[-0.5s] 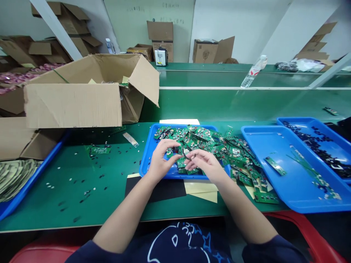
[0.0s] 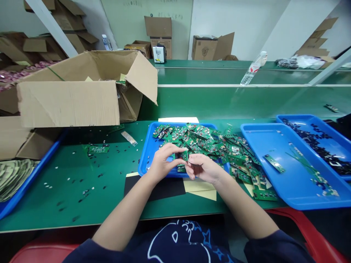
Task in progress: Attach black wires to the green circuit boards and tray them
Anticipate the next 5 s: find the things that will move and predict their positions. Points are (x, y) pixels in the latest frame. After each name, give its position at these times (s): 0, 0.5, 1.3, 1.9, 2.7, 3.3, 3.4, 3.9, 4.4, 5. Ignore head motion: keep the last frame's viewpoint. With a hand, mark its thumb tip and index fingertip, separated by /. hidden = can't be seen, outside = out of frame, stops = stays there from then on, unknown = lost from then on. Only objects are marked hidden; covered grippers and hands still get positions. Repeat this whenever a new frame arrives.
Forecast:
small green circuit board with black attachment: (185, 156) (185, 152) (189, 154) (189, 157) (186, 156) (187, 155) (188, 155) (186, 163) (273, 158) (275, 162)
left hand: (187, 162)/(186, 152) (185, 156)/(184, 149) (190, 162)/(188, 161) (190, 166)/(189, 157) (185, 157)/(186, 150) (188, 161)/(188, 154) (189, 162)/(188, 158) (189, 157)/(189, 163) (194, 161)/(197, 163) (223, 194)/(226, 189)
right hand: (187, 160)/(192, 167) (192, 151)/(192, 150) (195, 153)/(194, 155) (194, 154)/(194, 156) (189, 158)/(191, 162) (187, 160)/(191, 163) (188, 159)/(192, 163) (193, 153)/(192, 146) (280, 160)/(291, 155) (230, 185)/(228, 188)

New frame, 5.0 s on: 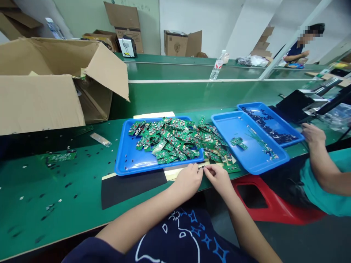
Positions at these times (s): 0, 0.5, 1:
small black adhesive piece: (202, 167) (203, 174) (202, 177)
left hand: (199, 177)/(202, 173) (190, 190)/(186, 189) (114, 189)/(106, 179)
right hand: (205, 169)/(203, 172) (207, 172)/(213, 174) (173, 178)/(173, 178)

